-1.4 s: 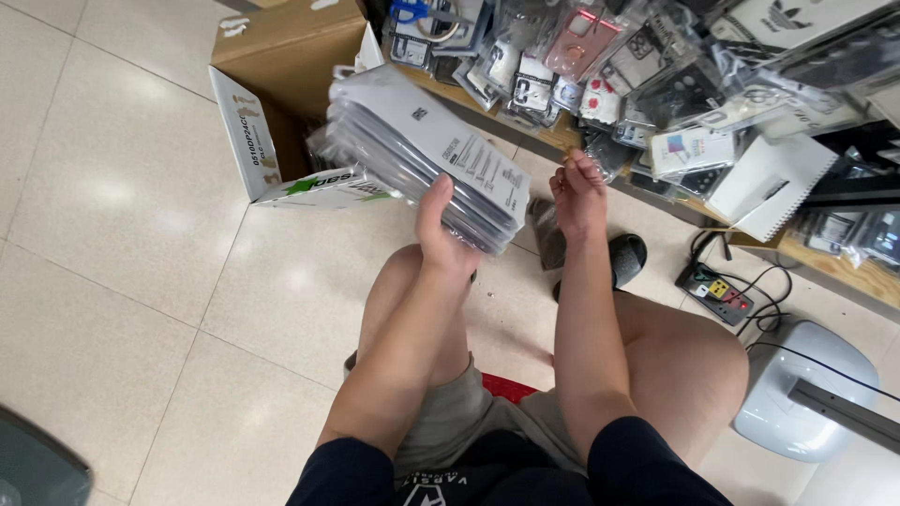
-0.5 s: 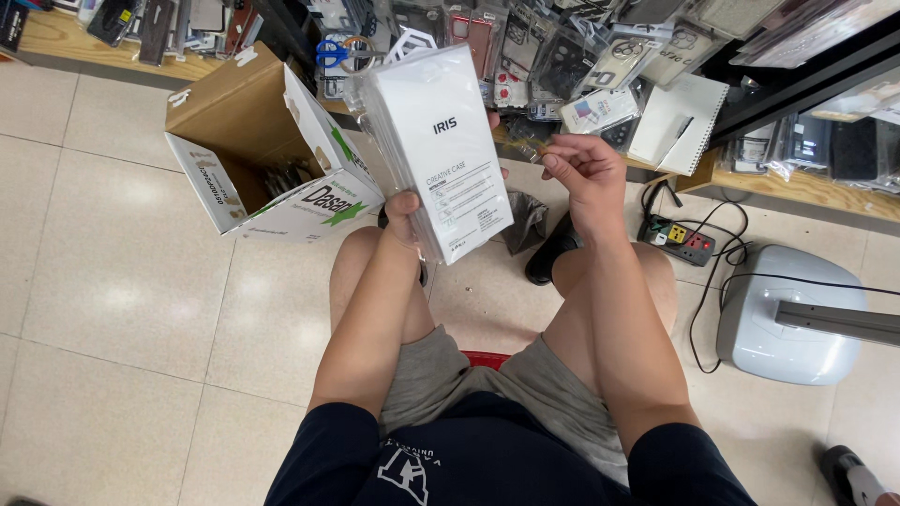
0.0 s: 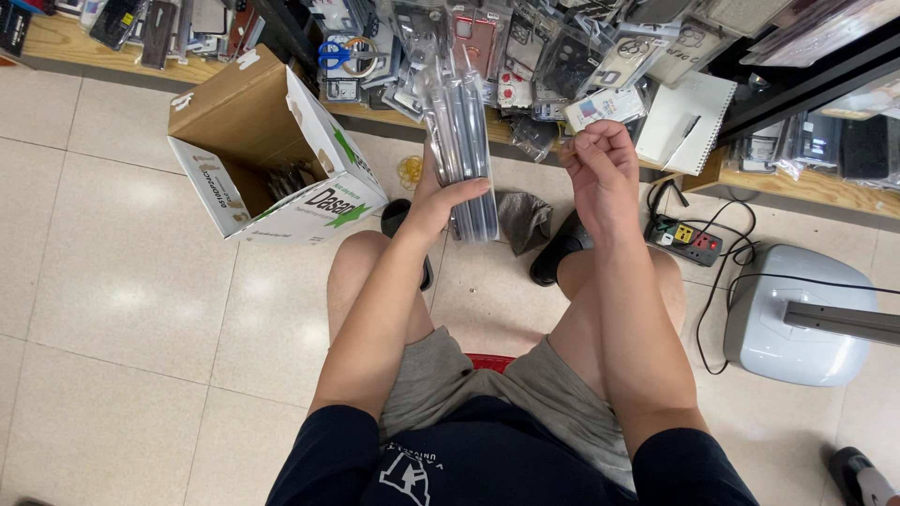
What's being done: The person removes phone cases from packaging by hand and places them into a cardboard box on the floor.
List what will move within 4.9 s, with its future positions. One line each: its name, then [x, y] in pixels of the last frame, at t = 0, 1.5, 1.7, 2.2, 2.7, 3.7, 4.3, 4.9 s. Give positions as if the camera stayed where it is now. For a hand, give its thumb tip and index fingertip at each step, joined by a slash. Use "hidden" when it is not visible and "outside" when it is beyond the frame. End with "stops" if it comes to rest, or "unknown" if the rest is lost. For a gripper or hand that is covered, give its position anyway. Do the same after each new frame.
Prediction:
stack of packaged phone cases: [461, 148] [507, 142] [504, 139] [507, 140] [525, 238] [531, 221] [523, 185] [517, 144]
yellow rubber band: [571, 141] [610, 143] [597, 149] [605, 151] [558, 214] [565, 192] [559, 183] [525, 174]
left hand: [488, 186]/[464, 134] [516, 201]/[461, 114] [514, 198]/[456, 111] [505, 203]/[460, 106] [501, 263]/[562, 202] [500, 250]/[536, 209] [506, 233]/[515, 177] [515, 193]/[476, 154]
right hand: [578, 139]/[589, 131] [609, 177]/[616, 120] [595, 166]/[585, 131] [581, 146]/[623, 124] [525, 253]/[538, 162] [533, 227]/[557, 141] [560, 213]/[583, 121] [494, 186]/[549, 117]

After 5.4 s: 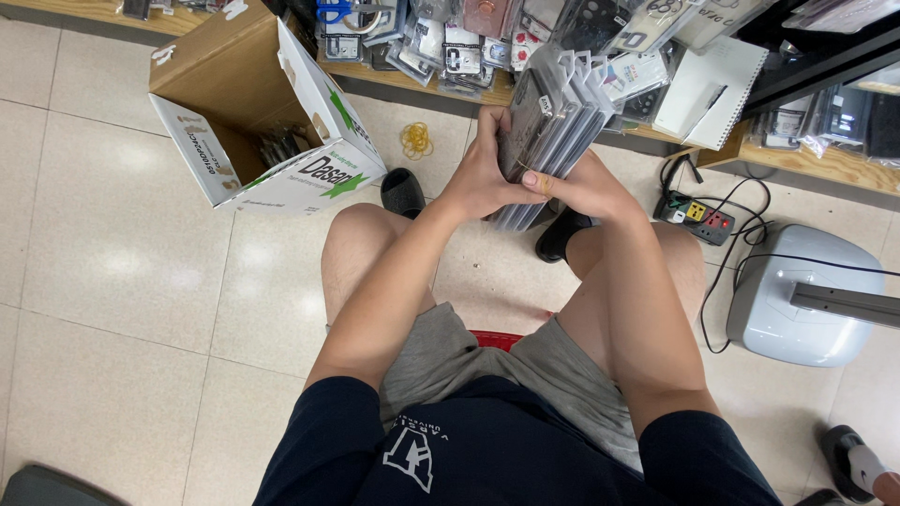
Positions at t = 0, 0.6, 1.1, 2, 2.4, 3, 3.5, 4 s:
stack of packaged phone cases: [548, 134] [521, 128] [481, 102] [538, 110] [547, 117] [560, 113] [542, 100] [535, 109]
yellow rubber band: [540, 171] [517, 144] [484, 119] [533, 130] [541, 143] [549, 146] [537, 134] [528, 154]
left hand: [543, 196]/[505, 132] [531, 164]/[488, 115] [514, 133]/[469, 99] [502, 130]/[500, 90] [507, 150]/[503, 95] [513, 150]/[496, 88] [520, 138]/[486, 91] [390, 123]/[382, 86]
right hand: [512, 162]/[524, 140] [617, 113]/[596, 158] [578, 124]/[558, 127] [544, 176]/[571, 86] [554, 193]/[583, 96] [541, 168]/[568, 114] [524, 143]/[563, 137] [521, 153]/[556, 132]

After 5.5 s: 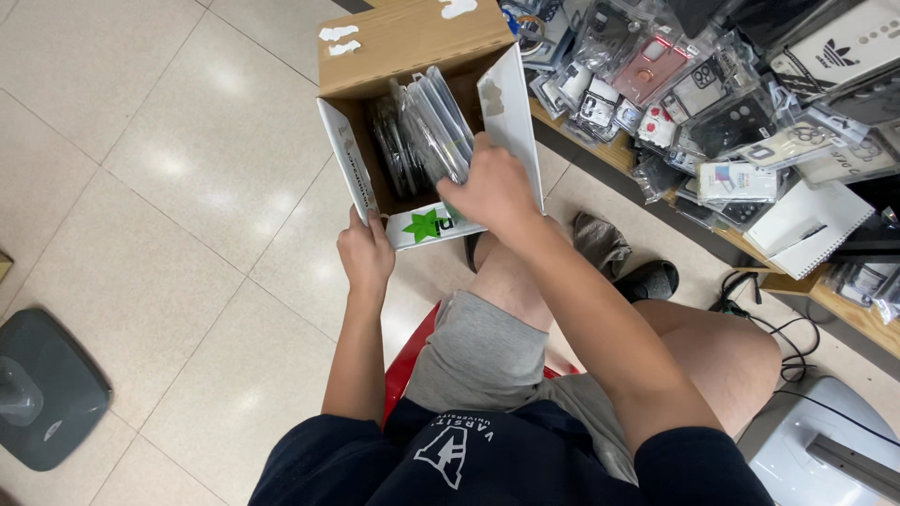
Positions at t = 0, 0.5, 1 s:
stack of packaged phone cases: [436, 129] [464, 115] [471, 139]
white Dasani cardboard box: [426, 129] [478, 134] [492, 144]
left hand: [368, 215]/[365, 208] [393, 230]/[383, 214] [399, 235]/[397, 218]
right hand: [436, 188]/[470, 160] [454, 149]/[489, 141] [449, 161]/[489, 132]

